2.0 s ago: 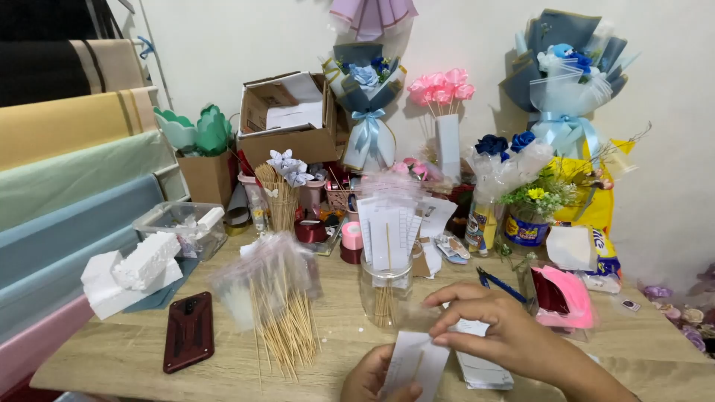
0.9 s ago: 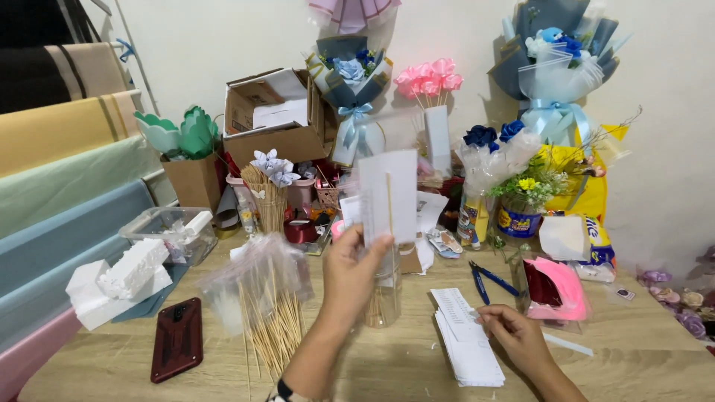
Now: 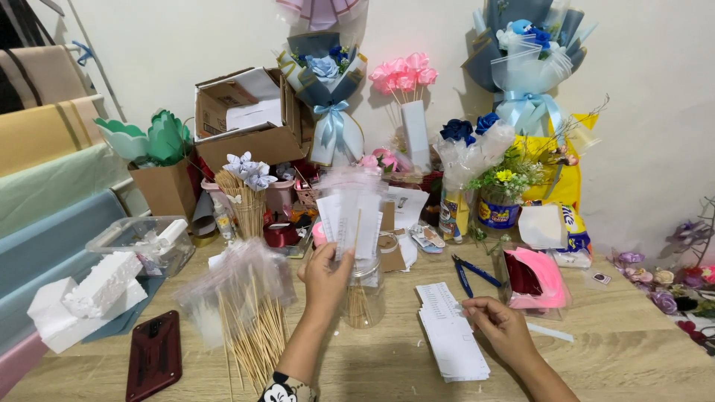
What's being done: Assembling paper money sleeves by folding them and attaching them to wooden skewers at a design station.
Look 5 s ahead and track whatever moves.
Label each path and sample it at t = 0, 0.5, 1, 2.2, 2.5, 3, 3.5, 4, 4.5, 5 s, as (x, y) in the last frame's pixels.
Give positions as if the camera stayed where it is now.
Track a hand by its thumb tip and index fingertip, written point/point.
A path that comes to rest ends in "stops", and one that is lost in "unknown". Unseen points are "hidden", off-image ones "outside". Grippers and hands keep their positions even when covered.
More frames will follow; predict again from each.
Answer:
printed paper slip: (451, 329) (451, 329) (451, 329) (452, 294) (459, 291) (465, 295) (467, 287) (467, 287) (406, 378) (463, 336)
clear plastic sleeve on skewer: hidden hidden hidden hidden hidden hidden (238, 274) (272, 312) (355, 359) (371, 370)
left hand: (352, 251)/(353, 248) (347, 257)/(343, 248) (392, 245)/(317, 210) (318, 296)/(268, 265) (251, 293)/(231, 290) (260, 295)/(241, 292) (234, 294)/(226, 275) (270, 300)/(268, 293) (353, 351)/(350, 325) (370, 359)/(384, 354)
right hand: (471, 311)/(463, 303) (466, 315)/(459, 305) (466, 314)/(460, 307) (469, 317)/(469, 305) (473, 317)/(471, 299) (480, 308)/(481, 317) (485, 307)/(478, 295) (461, 315)/(458, 293) (411, 381)/(402, 383) (447, 342)/(430, 331)

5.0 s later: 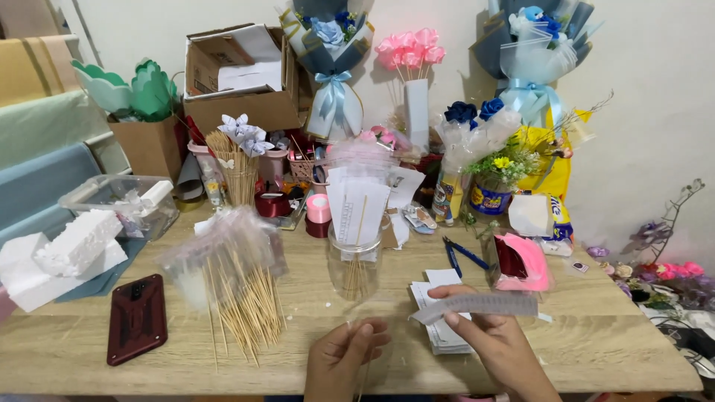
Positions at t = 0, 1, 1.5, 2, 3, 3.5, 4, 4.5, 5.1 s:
printed paper slip: (475, 306) (416, 292) (410, 311) (408, 309) (399, 337) (393, 324) (378, 218) (374, 228) (375, 236)
clear plastic sleeve on skewer: (369, 338) (390, 343) (399, 338) (401, 325) (398, 337) (393, 323) (378, 220) (374, 228) (374, 236)
left hand: (368, 328)/(381, 324) (385, 342)/(396, 336) (388, 342)/(395, 327) (394, 337)/(404, 328) (384, 316)/(402, 304) (378, 285)/(395, 269) (363, 174)/(386, 163) (347, 185)/(374, 177) (348, 184)/(372, 168)
right hand: (448, 314)/(431, 303) (414, 318)/(406, 316) (414, 332)/(411, 328) (421, 297)/(409, 260) (407, 311)/(400, 307) (404, 297)/(392, 285) (400, 186)/(392, 178) (389, 207)/(383, 193) (384, 210)/(378, 202)

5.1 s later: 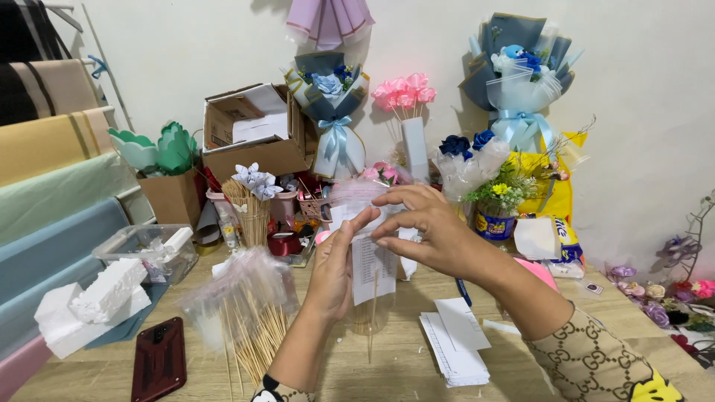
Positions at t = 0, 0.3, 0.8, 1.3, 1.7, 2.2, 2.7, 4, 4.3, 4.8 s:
printed paper slip: (373, 268) (372, 276) (370, 290) (359, 260) (332, 162) (363, 231) (363, 241) stops
clear plastic sleeve on skewer: (373, 268) (372, 273) (371, 286) (359, 255) (329, 156) (362, 226) (362, 236) stops
white paper slip with small printed box: (461, 324) (461, 324) (461, 324) (461, 324) (461, 324) (461, 324) (462, 318) (463, 319) (459, 314) (468, 311)
left hand: (346, 221)/(368, 205) (346, 222)/(367, 205) (344, 226)/(366, 206) (354, 281)/(359, 274) (338, 187)/(336, 171) (361, 242)/(363, 231) (357, 253)/(351, 240) (349, 263)/(326, 233) (263, 270)/(260, 258) (263, 294)/(234, 294)
right hand: (380, 244)/(374, 237) (376, 254)/(373, 246) (370, 266)/(369, 257) (413, 225)/(425, 226) (479, 294)/(477, 292) (468, 326)/(474, 315) (461, 330)/(466, 308) (462, 335)/(465, 308) (470, 330)/(481, 299) (486, 322)/(488, 308)

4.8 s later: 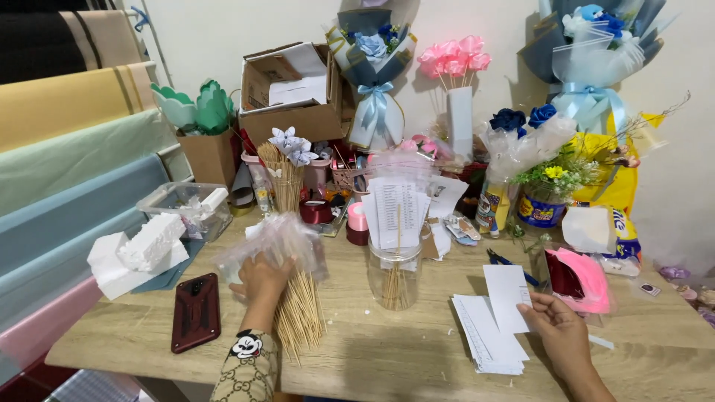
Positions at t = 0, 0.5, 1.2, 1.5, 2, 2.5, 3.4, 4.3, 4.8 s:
white paper slip with small printed box: (508, 298) (513, 297) (514, 298) (515, 300) (531, 293) (480, 289) (567, 231) (477, 305) (472, 325)
clear plastic sleeve on skewer: hidden (265, 245) (255, 255) (248, 254) (215, 211) (317, 206) (409, 292) (426, 320) (441, 328)
left hand: (293, 259)/(265, 256) (271, 263)/(274, 247) (259, 260)/(256, 258) (240, 253)/(240, 255) (210, 213)/(209, 205) (313, 191)/(317, 180) (418, 302)/(414, 279) (419, 326)/(415, 307) (428, 332)/(426, 315)
right hand: (521, 310)/(524, 296) (523, 309)/(528, 297) (524, 310)/(528, 296) (525, 310)/(529, 299) (536, 306)/(542, 294) (479, 298)/(474, 284) (521, 253)/(527, 228) (465, 306)/(464, 297) (479, 281)/(472, 278)

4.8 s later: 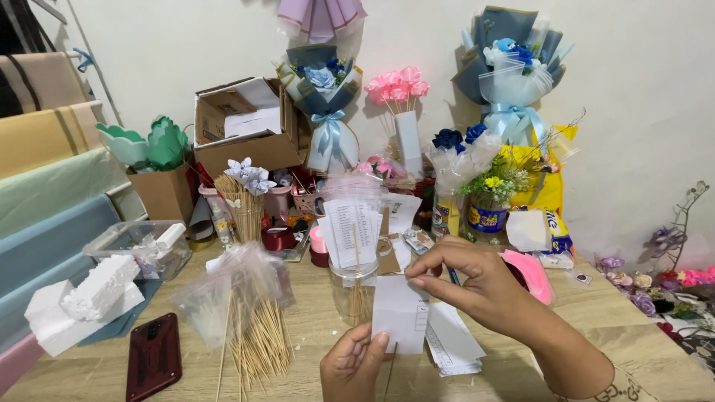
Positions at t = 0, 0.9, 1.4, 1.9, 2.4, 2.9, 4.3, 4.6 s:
white paper slip with small printed box: (400, 314) (403, 347) (406, 347) (405, 339) (406, 349) (405, 358) (319, 163) (321, 162)
clear plastic sleeve on skewer: (397, 332) (403, 350) (406, 349) (405, 342) (406, 349) (404, 355) (317, 156) (320, 156)
left hand: (384, 337)/(382, 322) (395, 341)/(393, 323) (399, 345)/(395, 326) (413, 363)/(383, 317) (413, 361)/(391, 320) (413, 363)/(392, 321) (324, 190)/(323, 184) (330, 202)/(330, 195)
right hand: (415, 279)/(408, 277) (412, 321)/(408, 318) (410, 317)/(401, 316) (417, 298)/(403, 300) (411, 330)/(404, 319) (411, 337)/(412, 334) (472, 311)/(466, 303) (467, 312)/(461, 306)

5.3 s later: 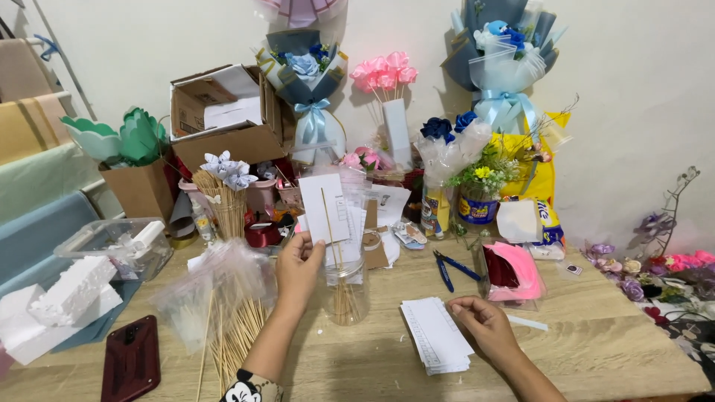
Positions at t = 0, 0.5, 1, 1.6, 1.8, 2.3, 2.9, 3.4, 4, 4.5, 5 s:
white paper slip with small printed box: (325, 209) (341, 236) stops
clear plastic sleeve on skewer: (324, 203) (341, 231) stops
white paper slip: (436, 333) (436, 333) (436, 333) (436, 333) (439, 331) (446, 323) (449, 317) (446, 322) (390, 369) (386, 394) (430, 333)
clear plastic sleeve on skewer: hidden hidden hidden hidden hidden hidden (185, 294) (295, 305) (351, 375) (364, 361) (368, 357)
left hand: (322, 242)/(325, 239) (322, 253)/(317, 238) (350, 244)/(277, 223) (376, 241)/(294, 214) (360, 255)/(284, 231) (212, 307)/(193, 322) (191, 298)/(188, 302) (311, 339)/(260, 296) (377, 387)/(324, 339) (358, 363)/(358, 337) (361, 361)/(360, 337)
right hand: (455, 308)/(448, 305) (456, 309)/(449, 304) (449, 313)/(444, 307) (443, 322)/(443, 303) (439, 332)/(443, 298) (448, 320)/(453, 289) (452, 314)/(462, 279) (452, 315)/(446, 299) (397, 357)/(397, 358) (391, 382)/(399, 381) (445, 328)/(440, 329)

